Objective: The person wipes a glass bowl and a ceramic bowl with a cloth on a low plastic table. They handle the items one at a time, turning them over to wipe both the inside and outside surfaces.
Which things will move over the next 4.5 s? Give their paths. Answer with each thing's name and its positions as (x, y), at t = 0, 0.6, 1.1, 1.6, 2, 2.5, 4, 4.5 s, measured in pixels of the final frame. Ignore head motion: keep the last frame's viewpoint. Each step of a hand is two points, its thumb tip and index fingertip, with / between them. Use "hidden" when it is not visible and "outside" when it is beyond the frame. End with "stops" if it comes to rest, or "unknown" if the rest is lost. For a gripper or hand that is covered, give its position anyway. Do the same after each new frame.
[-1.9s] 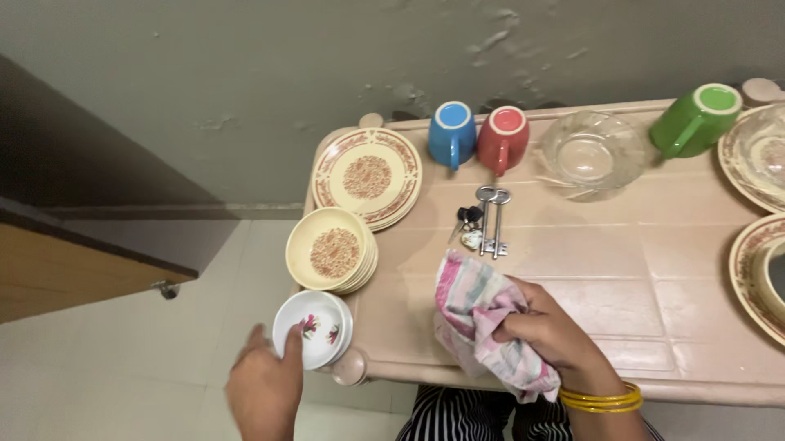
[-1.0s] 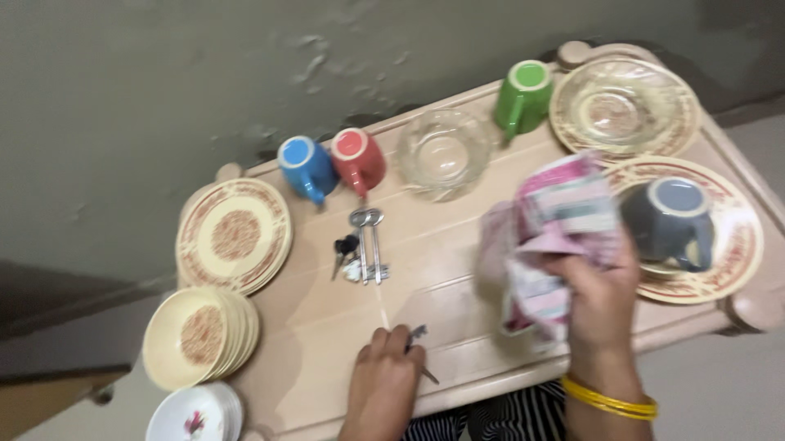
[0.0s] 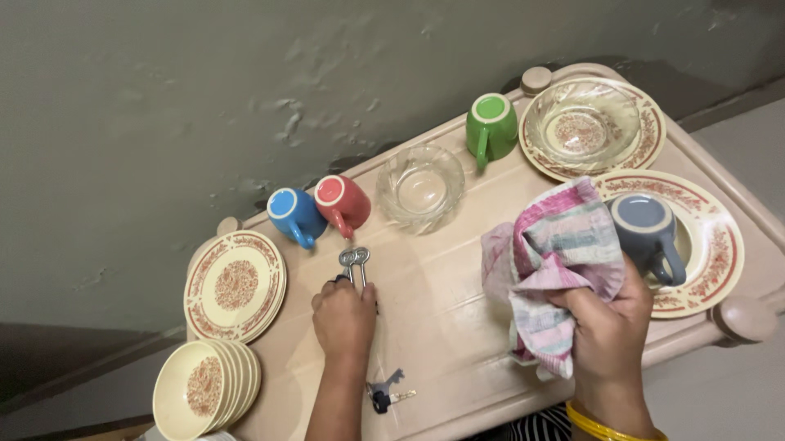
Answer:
pink and white striped cloth: (554, 267) (512, 280) (680, 295) (669, 293) (737, 290) outside (467, 316) (467, 333)
clear swirled glass bowl: (421, 187) (421, 187) (429, 181) (428, 181) (435, 180) (435, 180) (436, 305) (443, 318)
long silver key: (363, 269) (389, 279) (390, 295) stops
left hand: (371, 287)/(351, 293) (386, 297)/(377, 300) (453, 234)/(449, 225) (445, 223)/(444, 220) (495, 208)/(495, 197) (580, 172)/(576, 164) (426, 358)/(434, 327) (427, 367)/(450, 327)
right hand: (563, 284)/(565, 239) (518, 289)/(512, 254) (675, 308)/(719, 284) (691, 298)/(721, 277) (708, 290)/(736, 270) (735, 265)/(756, 244) (461, 319)/(476, 249) (452, 332)/(461, 276)

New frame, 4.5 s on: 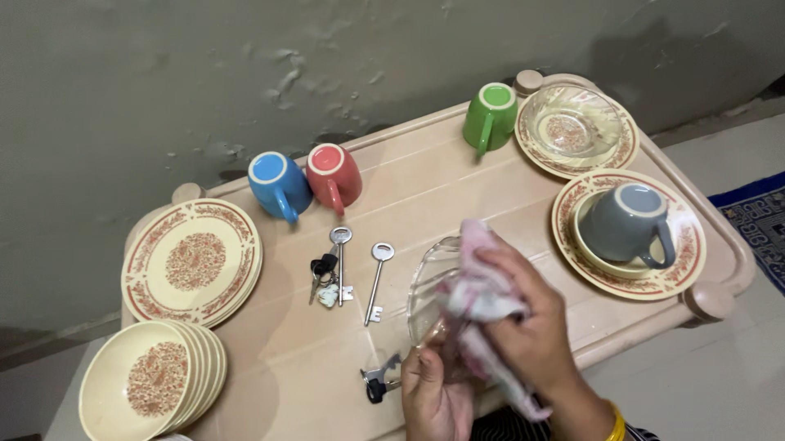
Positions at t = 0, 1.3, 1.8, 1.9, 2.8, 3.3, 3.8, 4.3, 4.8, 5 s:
pink and white striped cloth: (486, 306) (443, 375) (441, 372) (425, 371) (456, 369) (526, 316) (454, 370) (445, 372) (444, 369) (427, 374)
clear swirled glass bowl: (446, 300) (407, 333) (415, 359) (414, 355) (440, 386) (460, 352) (444, 382) (430, 377) (436, 377) hidden
left hand: (428, 353)/(446, 314) (385, 392)/(422, 325) (393, 386)/(425, 341) (392, 409)/(425, 345) (473, 425)/(466, 378) (482, 439)/(466, 368) (481, 435)/(473, 374) (477, 410)/(462, 357) (478, 407)/(451, 347) (478, 407)/(437, 338)
right hand: (472, 305)/(477, 250) (442, 416)/(441, 363) (440, 434)/(424, 369) outside/(403, 393) (455, 388)/(430, 351) (515, 265)/(482, 254) (443, 395)/(441, 359) (445, 390)/(431, 345) (450, 371)/(432, 330) (438, 402)/(414, 381)

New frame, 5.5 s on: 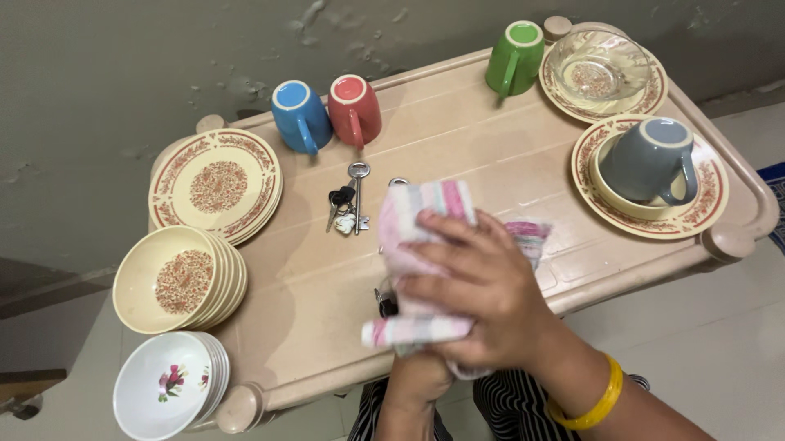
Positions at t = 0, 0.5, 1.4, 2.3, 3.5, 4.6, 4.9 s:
pink and white striped cloth: (427, 260) (427, 260) (477, 259) (418, 266) (437, 263) (421, 270) (460, 268)
clear swirled glass bowl: hidden hidden (454, 289) (398, 266) (396, 263) (406, 268) (427, 277)
left hand: (486, 324)/(468, 267) (483, 322)/(468, 272) (488, 344)/(484, 290) (360, 309)/(408, 255) (346, 311)/(394, 251) (355, 303)/(413, 253) (364, 310)/(439, 258)
right hand: (429, 323)/(414, 281) (433, 323)/(418, 286) (463, 243)/(463, 203) (413, 304)/(397, 253) (435, 269)/(428, 216) (417, 306)/(411, 251) (449, 276)/(448, 212)

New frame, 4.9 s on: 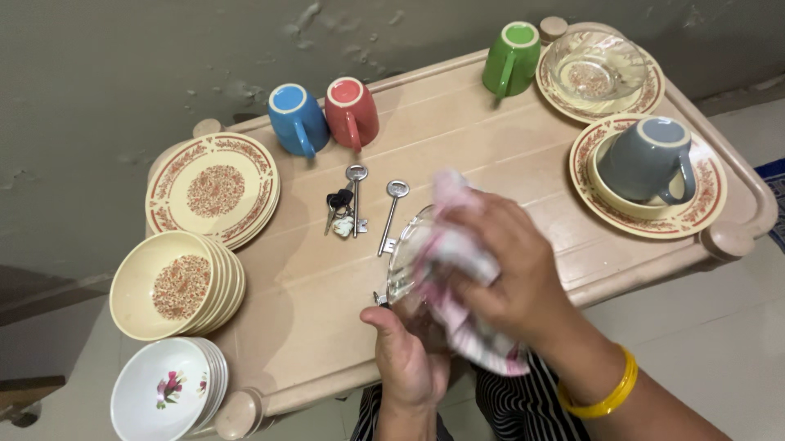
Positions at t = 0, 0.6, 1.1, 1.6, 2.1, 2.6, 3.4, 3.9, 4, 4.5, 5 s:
pink and white striped cloth: (460, 267) (440, 271) (486, 244) (490, 331) (604, 214) (418, 263) (398, 280) (385, 311) (400, 281) (404, 265) (413, 248)
clear swirled glass bowl: (427, 276) (427, 283) (415, 269) (419, 298) (452, 281) (443, 290) (459, 274) (453, 274) (462, 278) (454, 286) (437, 300)
left hand: (363, 311)/(439, 256) (359, 305)/(424, 259) (354, 312)/(407, 256) (354, 277)/(417, 250) (419, 304)/(408, 233) (379, 290)/(408, 248) (363, 297)/(422, 250) (369, 282)/(407, 239) (367, 284)/(418, 244) (368, 295)/(415, 250) (372, 295)/(421, 253)
right hand: (449, 275)/(447, 210) (431, 290)/(424, 237) (474, 210)/(464, 202) (460, 341)/(466, 281) (609, 234)/(636, 172) (458, 288)/(449, 269) (409, 314)/(396, 280) (406, 376)/(382, 333) (413, 322)/(392, 292) (411, 304)/(401, 270) (412, 283)/(411, 248)

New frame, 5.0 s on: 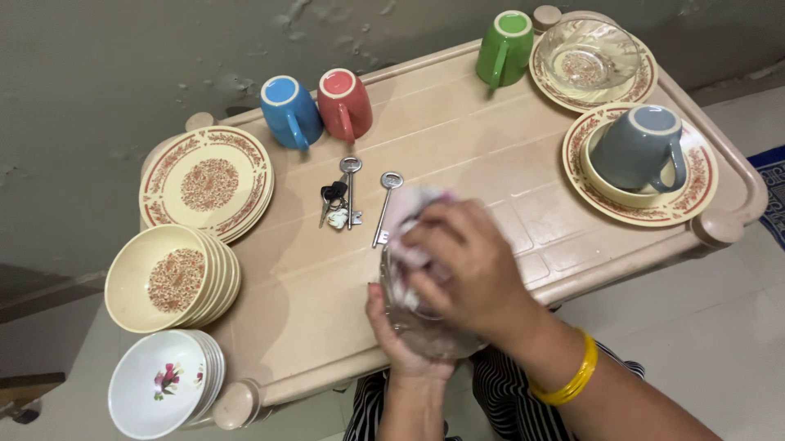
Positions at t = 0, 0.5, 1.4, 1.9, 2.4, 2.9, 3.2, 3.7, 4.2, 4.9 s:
pink and white striped cloth: (413, 239) (411, 262) (467, 230) (415, 225) (386, 262) (386, 271) (398, 308) (426, 311) (473, 306) (435, 162)
clear swirled glass bowl: (437, 292) (436, 283) (452, 279) (449, 290) (449, 289) (434, 277) (417, 275) (419, 287) (393, 285) (379, 311)
left hand: (371, 286)/(420, 246) (368, 288)/(417, 249) (375, 287)/(437, 229) (382, 278)/(432, 248) (378, 281)/(418, 250) (358, 286)/(405, 233) (352, 293)/(398, 234) (360, 296)/(396, 227) (317, 304)/(362, 227) (335, 304)/(362, 266)
right hand: (412, 273)/(411, 239) (414, 290)/(404, 260) (451, 243)/(465, 196) (426, 263)/(422, 243) (416, 304)/(398, 280) (414, 321)/(383, 287) (430, 352)/(400, 326) (442, 380)/(418, 327) (490, 345)/(468, 307) (446, 188)/(438, 177)

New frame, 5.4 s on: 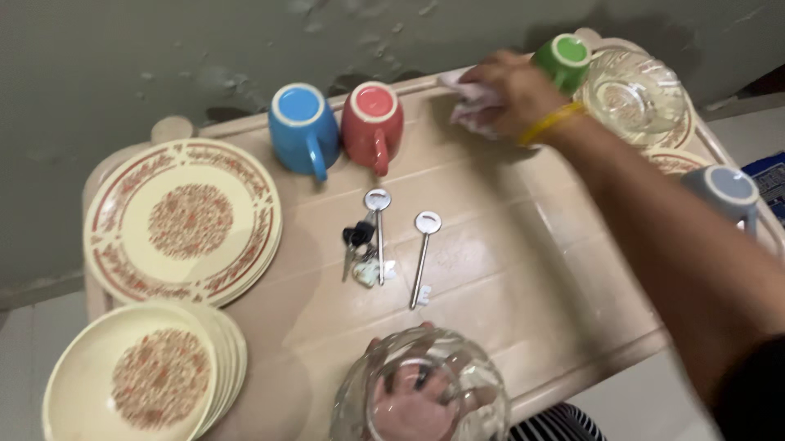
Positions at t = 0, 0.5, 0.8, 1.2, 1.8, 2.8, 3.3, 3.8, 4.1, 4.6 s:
pink and white striped cloth: (476, 103) (609, 332) (485, 200) (444, 254) (458, 107) (640, 339) outside outside outside (553, 389)
clear swirled glass bowl: (421, 394) (394, 398) (385, 405) (384, 408) (384, 402) (385, 416) (479, 383) (513, 295) (519, 282) (516, 281)
left hand: (356, 385)/(379, 332) (343, 394)/(356, 350) (341, 379)/(359, 345) (331, 393)/(346, 352) (326, 397)/(349, 345) outside/(341, 342) (425, 411)/(410, 320) (471, 275)/(464, 259) (475, 263)/(466, 256) (461, 261)/(442, 255)
right hand: (474, 105)/(466, 93) (631, 356)/(596, 355) (466, 230)/(458, 204) (433, 308)/(411, 292) (461, 142)/(447, 109) (598, 364)/(585, 348) outside outside/(542, 417) outside/(531, 412) (574, 374)/(558, 335)

